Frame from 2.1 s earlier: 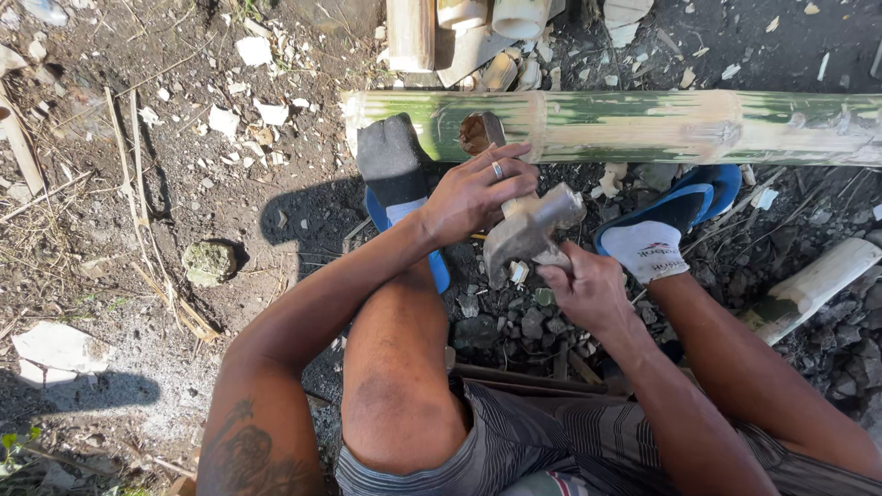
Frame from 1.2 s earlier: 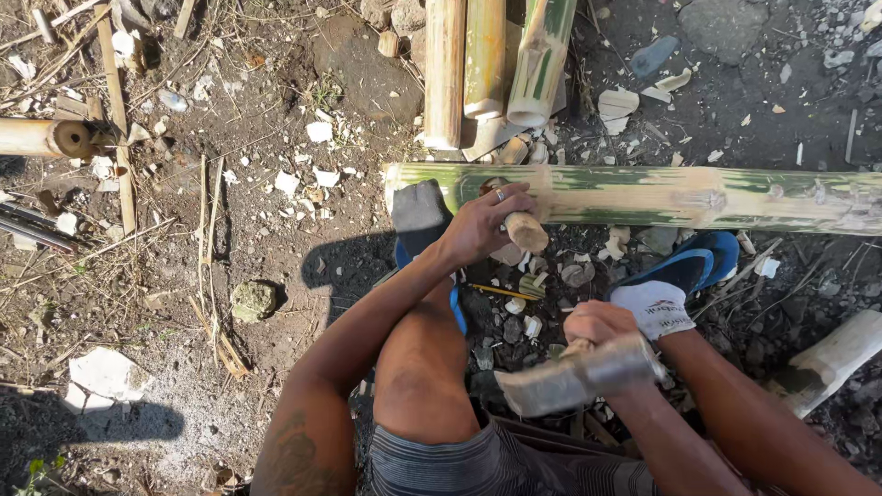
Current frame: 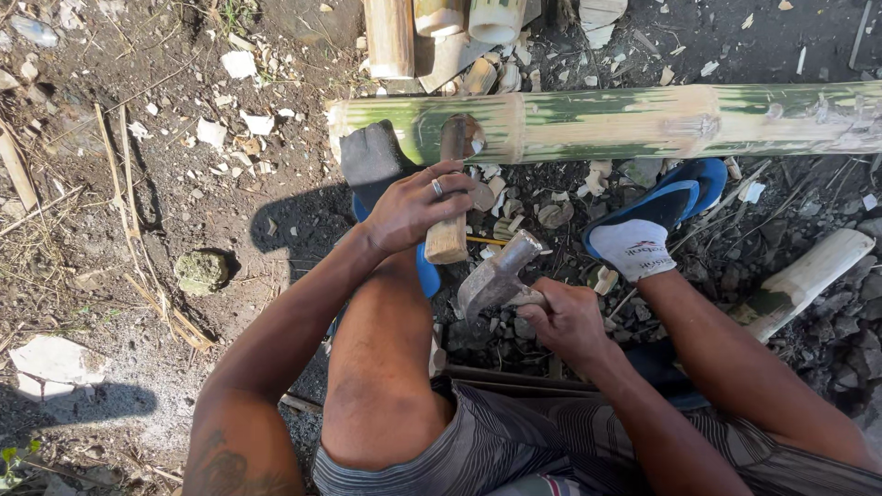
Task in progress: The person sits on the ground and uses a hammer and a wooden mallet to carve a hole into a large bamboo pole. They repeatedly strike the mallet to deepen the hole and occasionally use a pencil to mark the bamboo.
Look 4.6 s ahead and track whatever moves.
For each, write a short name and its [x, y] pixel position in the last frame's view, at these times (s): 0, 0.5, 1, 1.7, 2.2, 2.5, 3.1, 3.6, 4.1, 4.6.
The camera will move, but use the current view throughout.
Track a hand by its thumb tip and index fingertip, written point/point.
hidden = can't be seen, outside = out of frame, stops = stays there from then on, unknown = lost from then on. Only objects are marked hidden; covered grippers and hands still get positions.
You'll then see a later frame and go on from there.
claw hammer: [517, 289] [508, 291] [504, 323] [498, 292] [496, 180] [494, 179] [582, 263] [571, 275] [549, 283] [480, 235]
wooden-handled chisel: [448, 200] [457, 195] [444, 190] [461, 170] [474, 179] [481, 184] [494, 193] [499, 187] [491, 188] [445, 159]
left hand: [444, 211]/[467, 202] [463, 203]/[478, 186] [444, 197]/[465, 179] [466, 185]/[481, 153] [469, 173]/[482, 131] [479, 164]/[484, 131] [498, 215]/[528, 206] [505, 212]/[536, 198] [497, 200]/[524, 186] [463, 182]/[475, 148]
right hand: [516, 306]/[538, 302] [509, 308]/[541, 295] [493, 303]/[523, 277] [489, 262]/[518, 252] [494, 201]/[519, 196] [488, 211]/[500, 196] [576, 275]/[579, 288] [566, 289]/[574, 289] [530, 272]/[543, 272] [477, 265]/[509, 257]

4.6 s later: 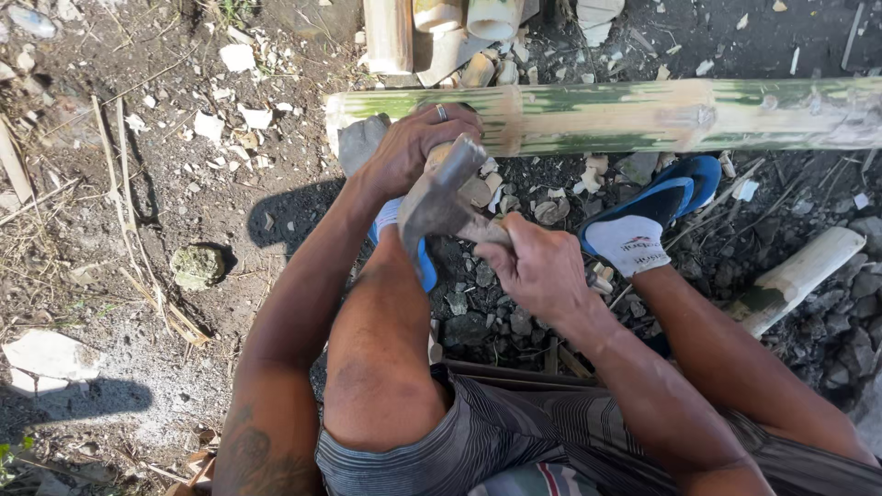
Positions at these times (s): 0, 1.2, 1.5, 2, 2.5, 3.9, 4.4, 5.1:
claw hammer: [478, 227] [560, 182] [510, 145] [521, 164] [527, 229] [507, 212] stops
wooden-handled chisel: [444, 152] [465, 118] [459, 180] [444, 84] [268, 122] [310, 148] [313, 133] [314, 147]
long green bamboo pole with a hole: [682, 116] [682, 116] [682, 116] [682, 116] [682, 116] [650, 111] [646, 104] [659, 111]
left hand: [462, 175]/[474, 141] [483, 135]/[489, 99] [456, 179]/[477, 163] [469, 123]/[468, 86] [241, 103]/[256, 93] [314, 146]/[296, 136] [312, 135]/[299, 123] [350, 77]/[345, 64]
right hand: [475, 257]/[507, 250] [547, 206]/[568, 187] [507, 165]/[523, 159] [504, 165]/[530, 161] [530, 236]/[547, 237] [478, 128]/[480, 138] [486, 80]/[485, 74] [455, 111]/[454, 111]

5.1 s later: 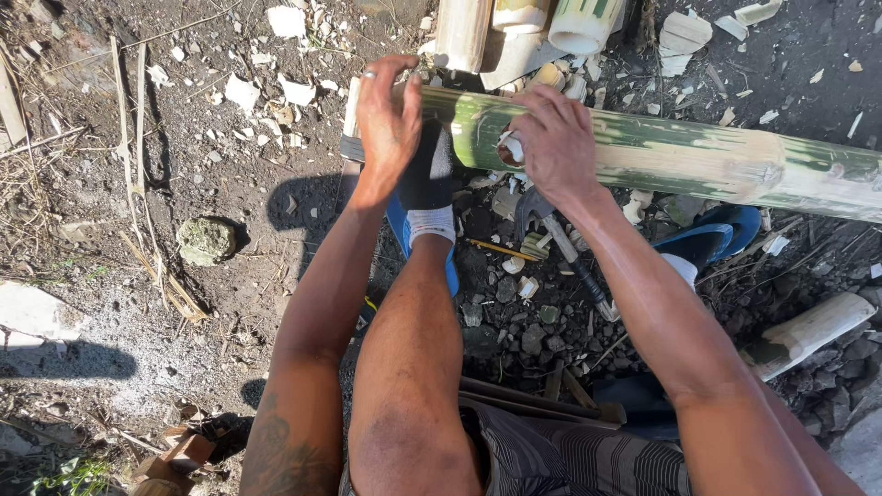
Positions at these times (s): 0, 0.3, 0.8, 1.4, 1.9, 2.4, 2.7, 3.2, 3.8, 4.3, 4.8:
claw hammer: [565, 247] [565, 247] [565, 236] [565, 226] [561, 224] outside outside outside outside [632, 268] [566, 259]
long green bamboo pole with a hole: [737, 165] [747, 180] stops
pale peeled bamboo tube: [463, 32] [463, 14] [511, 119] [473, 203] [477, 189] [609, 166] [601, 184] [670, 262] [634, 319] [648, 334] [758, 310]
left hand: [414, 75]/[412, 60] [478, 36]/outside [519, 153]/[501, 123] [538, 264]/[544, 179] [525, 243]/[540, 195] [568, 233]/[580, 136] [578, 244]/[601, 139] [699, 263]/[711, 123] [654, 296]/[679, 181] [647, 293]/[662, 181] [734, 302]/[798, 160]
right hand: [519, 128]/[517, 127] [565, 103]/[553, 93] [531, 234]/[531, 183] [546, 234]/[565, 209] [559, 239]/[569, 222] outside outside outside [813, 399]/outside [613, 274]/[629, 258] [558, 270]/[573, 255]

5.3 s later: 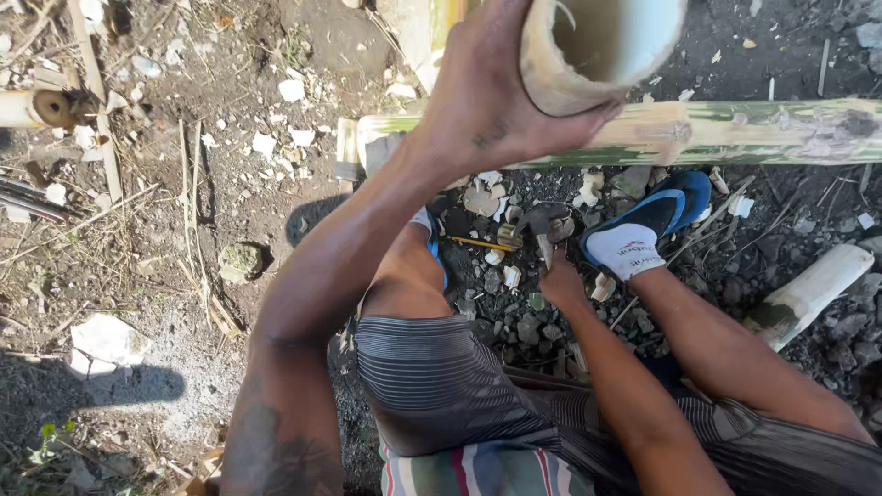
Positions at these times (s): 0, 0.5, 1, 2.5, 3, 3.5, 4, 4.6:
claw hammer: [547, 252] [554, 277] stops
wooden-handled chisel: [347, 165] [344, 168] [342, 171] [383, 213] stops
long green bamboo pole with a hole: [675, 132] [675, 132] [675, 132] [669, 142] [664, 137] [457, 139] [461, 153] [460, 142]
pale peeled bamboo tube: [579, 69] [467, 112] [397, 41] [428, 45] stops
left hand: [563, 128]/[524, 7] [465, 225]/[495, 142] [351, 203]/[324, 170] [458, 154]/[451, 117] [438, 158]/[450, 115] [358, 180]/[368, 112] [452, 192]/[476, 119] [392, 179]/[414, 108]
right hand: [542, 268]/[556, 257] [520, 75]/[460, 97] [388, 55]/[423, 1] [757, 141]/[725, 150] [745, 135]/[720, 146] [570, 190]/[602, 141] [598, 198]/[603, 134] [556, 189]/[569, 167]

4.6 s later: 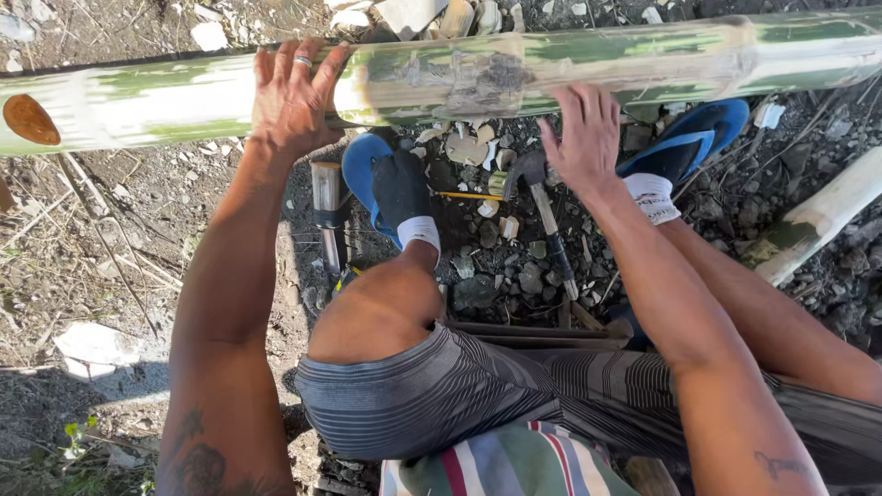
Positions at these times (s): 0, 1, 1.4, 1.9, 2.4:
long green bamboo pole with a hole: [413, 83] [398, 88] [400, 83] [396, 82] [405, 74]
yellow pencil: [470, 196] [576, 107] [556, 95] [565, 88] [584, 80]
left hand: [341, 136]/[348, 43] [329, 137]/[330, 44] [332, 134]/[333, 42] [341, 131]/[335, 40] outside
right hand: [538, 127]/[552, 97] [536, 79]/[539, 81] [521, 81]/[529, 85] [531, 81]/[536, 87] [544, 67]/[549, 70]

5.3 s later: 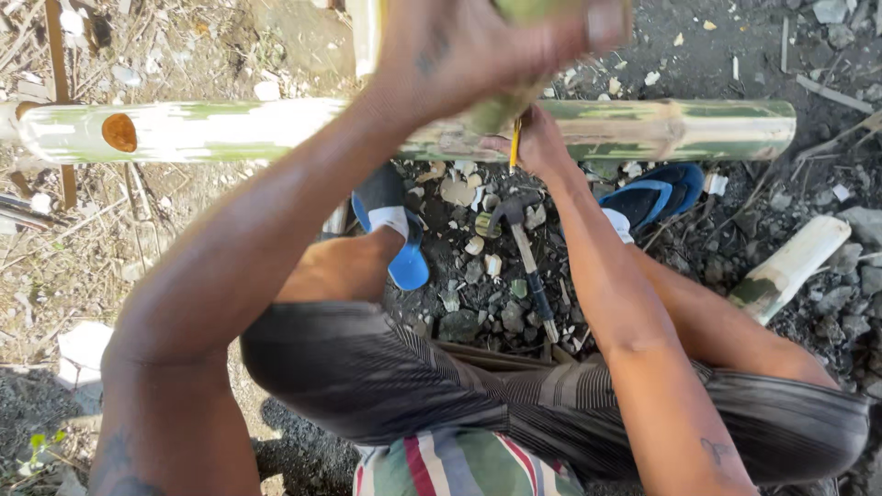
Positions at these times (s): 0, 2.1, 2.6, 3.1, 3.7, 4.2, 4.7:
yellow pencil: [515, 142] [502, 170] [508, 171] hidden hidden hidden hidden
short green-striped bamboo tube: [517, 62] hidden [572, 29] [541, 49] [533, 55] [519, 58] [507, 50]
right hand: [484, 150]/[498, 95] [491, 141]/[498, 117] [494, 138]/[499, 116] [492, 134]/[495, 115] [495, 134]/[492, 118] [502, 127]/[497, 112] [482, 147]/[490, 107]

